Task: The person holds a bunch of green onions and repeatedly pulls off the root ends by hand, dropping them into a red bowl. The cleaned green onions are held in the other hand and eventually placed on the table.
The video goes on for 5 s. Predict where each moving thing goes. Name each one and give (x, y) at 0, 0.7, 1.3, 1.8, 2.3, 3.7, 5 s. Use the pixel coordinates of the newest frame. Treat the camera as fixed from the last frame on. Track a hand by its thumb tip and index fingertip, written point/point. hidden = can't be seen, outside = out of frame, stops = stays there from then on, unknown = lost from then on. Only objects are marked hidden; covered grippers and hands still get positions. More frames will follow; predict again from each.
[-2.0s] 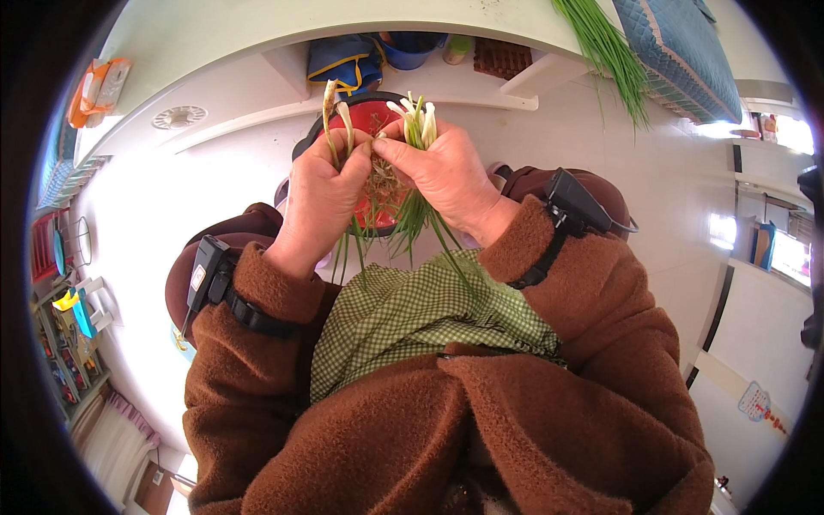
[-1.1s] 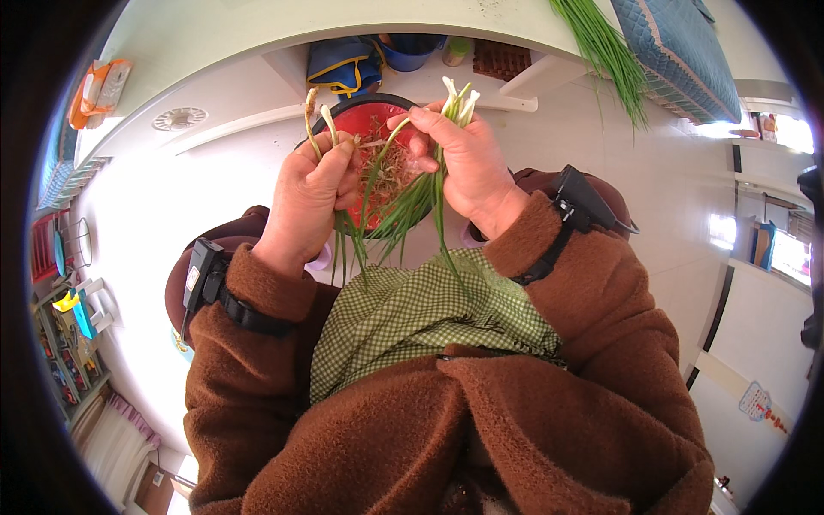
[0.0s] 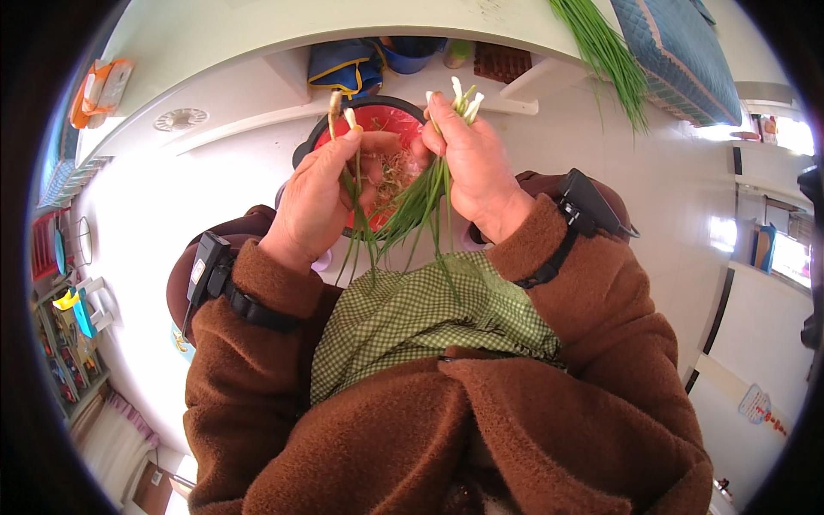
small bunch of peeled green onions: (440, 167) (418, 187) (433, 178) (431, 178) (446, 180) (440, 185) (429, 196)
single green onion with brownish skin: (336, 149) (321, 156) (330, 163) (330, 165) (342, 174) (310, 151) (312, 153)
single green onion with white bulb: (357, 170) (375, 167) (371, 180) (377, 183) (371, 178) (367, 169) (385, 166)
left hand: (352, 134)/(390, 142) (366, 135)/(376, 127) (384, 160)/(387, 151) (382, 165)/(389, 158) (372, 169)/(380, 156) (337, 129)/(367, 132) (342, 137)/(357, 146)
right hand: (428, 104)/(416, 120) (377, 158)/(370, 160) (393, 137)/(387, 140) (397, 135)/(392, 146) (404, 144)/(399, 150) (402, 142)/(398, 146) (385, 168)/(384, 171)

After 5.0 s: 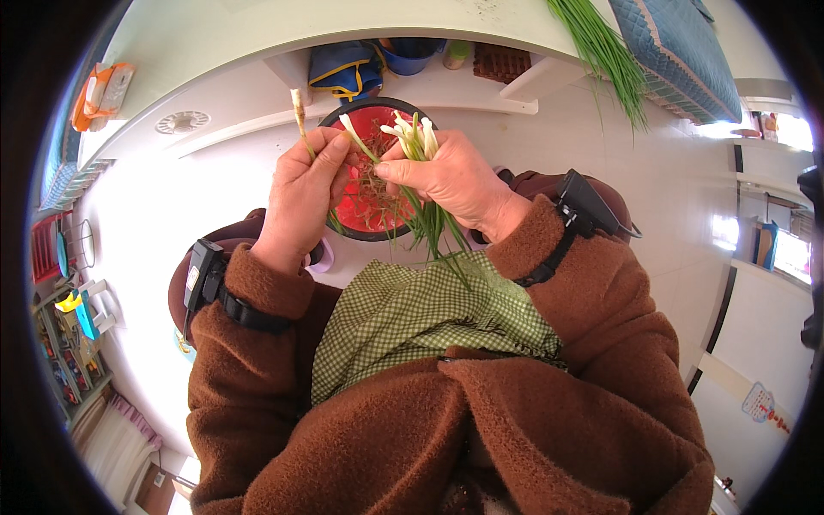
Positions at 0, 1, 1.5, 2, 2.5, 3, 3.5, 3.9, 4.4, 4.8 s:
small bunch of peeled green onions: (427, 196) (424, 199) (424, 198) (426, 196) (426, 197) (438, 182) stops
single green onion with brownish skin: (312, 154) (306, 154) (321, 158) (320, 156) (325, 158) (360, 164) (379, 173) (372, 177) (375, 180) (379, 186)
left hand: (342, 139)/(356, 147) (339, 134)/(354, 132) (367, 154)/(372, 157) (360, 151)/(370, 153) (363, 154)/(372, 157) (378, 168)/(383, 169) (386, 170)/(390, 158) (377, 166)/(379, 163) (382, 173)/(381, 171) (385, 175)/(388, 173)
right hand: (384, 169)/(383, 172) (387, 169)/(377, 182) (386, 166)/(383, 177) (390, 161)/(383, 175) (394, 160)/(385, 180) (399, 130)/(387, 132) (398, 135)/(392, 142) (394, 142)/(387, 141) (399, 146)/(390, 144) (400, 146)/(394, 151)

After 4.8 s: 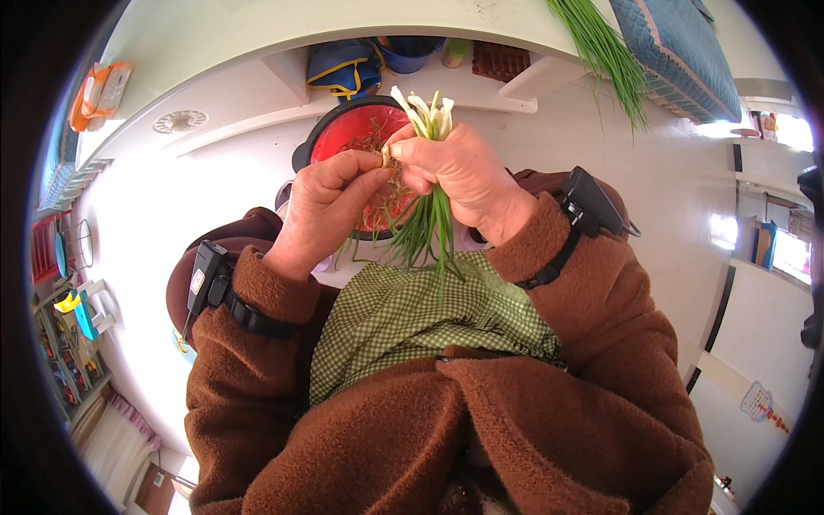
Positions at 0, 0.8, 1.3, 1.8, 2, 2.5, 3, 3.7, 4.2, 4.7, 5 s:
small bunch of peeled green onions: (434, 184) (430, 192) (440, 188) (433, 184) (428, 186) (426, 186) (425, 190) (422, 192) (418, 192) (431, 194) (443, 187)
single green onion with brownish skin: (376, 185) (369, 185) (350, 177) (360, 181) (365, 182) (367, 185) (375, 190) (372, 192) (385, 189) (366, 162) (333, 166)
left hand: (382, 175)/(385, 172) (378, 166)/(383, 171) (348, 142)/(358, 144) (360, 152)/(374, 153) (371, 156)/(383, 157) (375, 159)/(386, 159) (370, 151)/(376, 157) (343, 134)/(351, 137) (367, 155)/(366, 144) (306, 127)/(301, 117) (262, 124)/(262, 111)
right hand: (397, 145)/(391, 151) (394, 151)/(387, 153) (406, 144)/(400, 146) (396, 137)/(390, 142) (387, 142)/(384, 144) (388, 147)/(384, 144) (384, 152)/(376, 153) (387, 155)/(380, 154) (383, 154)/(387, 164) (398, 146)/(410, 156) (411, 138)/(419, 143)

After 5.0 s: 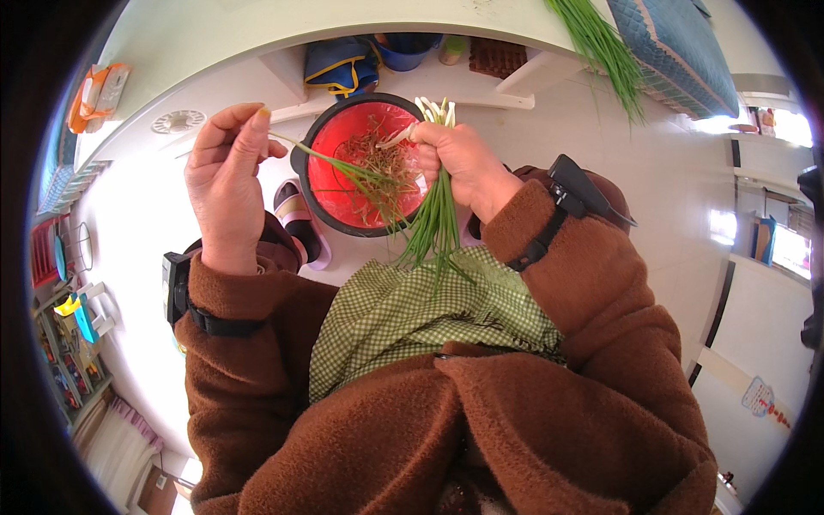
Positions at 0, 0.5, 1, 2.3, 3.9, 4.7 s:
small bunch of peeled green onions: (442, 183) (426, 191) (416, 177) (534, 119) (528, 152) (440, 172)
single green onion with brownish skin: (332, 162) (373, 185) hidden hidden hidden hidden
green onion leaf scraps: hidden hidden hidden hidden (324, 171) (332, 193)
left hand: (260, 120)/(261, 108) (324, 140)/(327, 135) (347, 108)/(363, 99) (290, 152)/(293, 135) (324, 203)/(319, 205) (291, 180)/(292, 172)
right hand: (410, 134)/(418, 139) (386, 146)/(377, 155) (385, 121)/(372, 138) (618, 54)/(608, 48) (568, 68)/(556, 72) (390, 157)/(374, 143)

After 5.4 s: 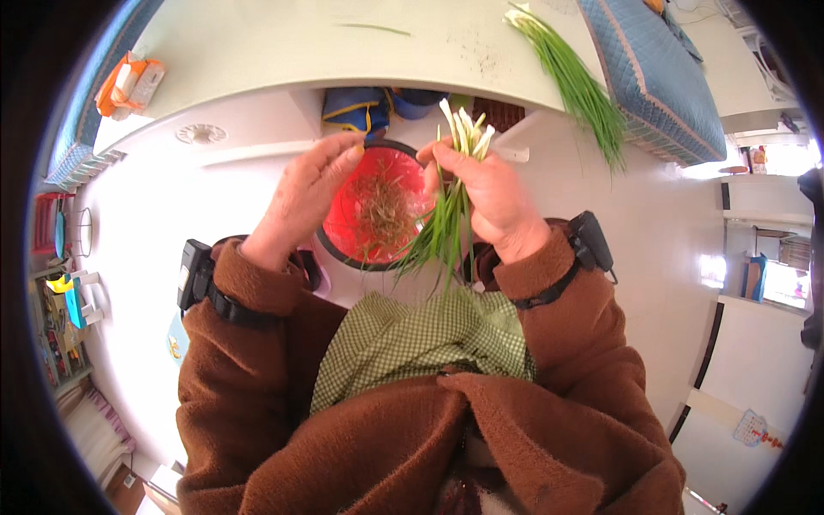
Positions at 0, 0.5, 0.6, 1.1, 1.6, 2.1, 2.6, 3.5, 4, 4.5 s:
small bunch of peeled green onions: (456, 191) (423, 216) (426, 210) (371, 187) (294, 208) (287, 197) (279, 190) (271, 190) (285, 188) (310, 171)
large bunch of green onions: (570, 77) (570, 77) (570, 77) (570, 77) (570, 77) (570, 77) (570, 77) (570, 77) (560, 51) (549, 75)
loose green onion leaf: (376, 27) (376, 27) (376, 27) (376, 27) (376, 27) (376, 27) (356, 37) hidden hidden hidden
left hand: (356, 152)/(362, 143) (382, 155)/(395, 112) (371, 143)/(372, 103) (404, 200)/(415, 180) (313, 172)/(321, 165) (305, 162)/(314, 155) (295, 155)/(305, 146) (282, 150)/(291, 142) (288, 157)/(301, 148) (323, 151)/(336, 139)
right hand: (437, 150)/(421, 161) (391, 181)/(386, 182) (398, 167)/(391, 172) (373, 164)/(375, 145) (456, 72)/(483, 39) (457, 46)/(475, 18) (375, 96)/(366, 56) (331, 125)/(316, 86) (499, 35)/(513, 8) (536, 63)/(541, 61)

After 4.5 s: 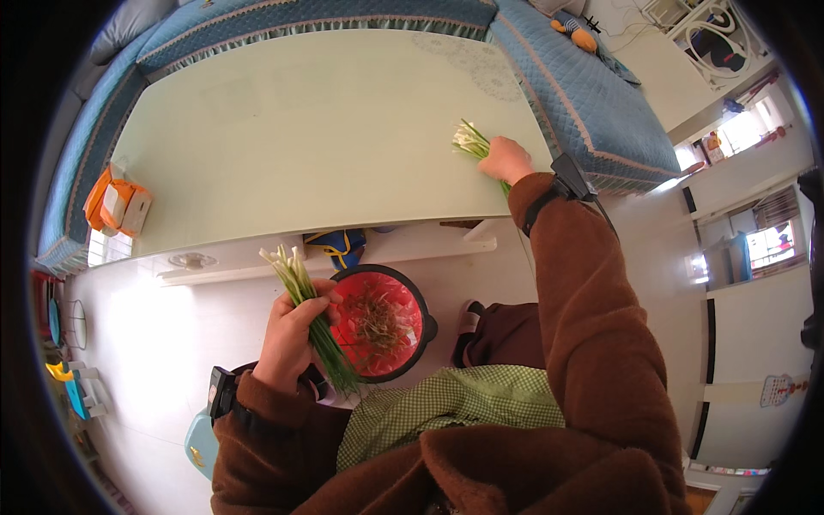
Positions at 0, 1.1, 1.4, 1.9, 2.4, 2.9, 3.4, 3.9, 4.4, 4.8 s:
small bunch of peeled green onions: (314, 319) (313, 309) (293, 327) (289, 331) (294, 335) (294, 338) (270, 354) (279, 367) stops
large bunch of green onions: (502, 170) (320, 304) (302, 326) (306, 328) (311, 332) (312, 333) (290, 350) (305, 363) stops
left hand: (322, 302)/(331, 288) (262, 264)/(292, 262) (199, 272)/(213, 288) (195, 285)/(207, 292) (201, 288)/(214, 294) (205, 295)/(217, 305) (173, 324)/(185, 328) (178, 343)/(188, 344) unknown
right hand: (489, 165)/(493, 159) (349, 305)/(340, 268) (426, 249)/(413, 249) (408, 326)/(407, 322) (379, 331)/(373, 322) (385, 325)/(385, 329) (442, 271)/(434, 272) (385, 307)/(372, 300) (375, 333)/(372, 335) (384, 307)/(379, 308)

